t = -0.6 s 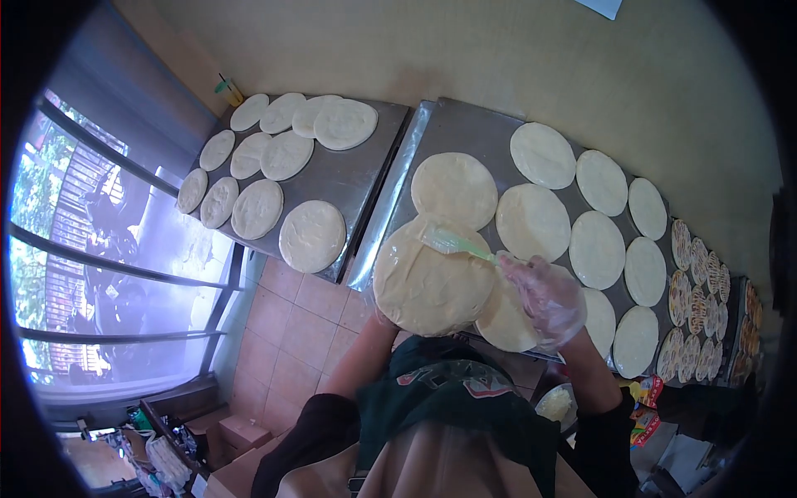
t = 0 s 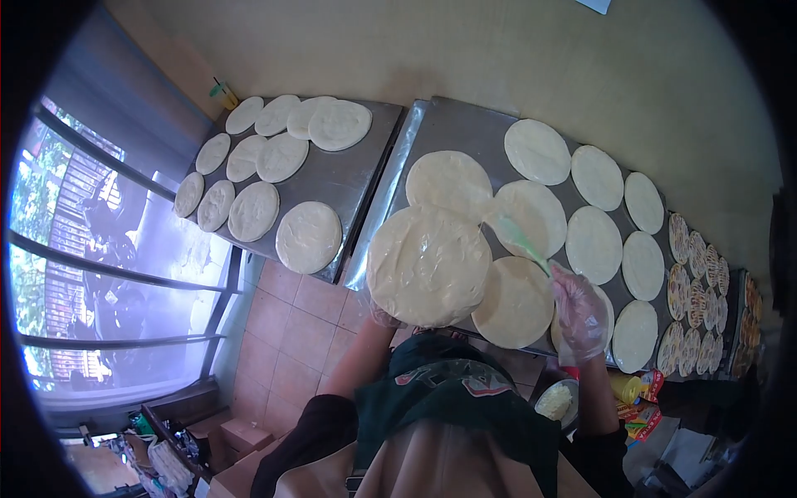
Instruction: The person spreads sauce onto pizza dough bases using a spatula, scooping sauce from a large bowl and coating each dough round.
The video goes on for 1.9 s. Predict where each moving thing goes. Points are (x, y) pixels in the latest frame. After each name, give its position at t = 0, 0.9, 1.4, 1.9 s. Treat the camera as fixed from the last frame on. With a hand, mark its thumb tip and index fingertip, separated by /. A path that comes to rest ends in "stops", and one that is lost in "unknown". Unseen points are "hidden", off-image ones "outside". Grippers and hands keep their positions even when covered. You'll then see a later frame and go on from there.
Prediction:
light green spatula: (524, 244) (501, 263) (521, 242) (477, 241)
right hand: (556, 290)/(555, 274) (528, 296)/(525, 282) (549, 278)/(544, 266) (532, 259)/(525, 244)

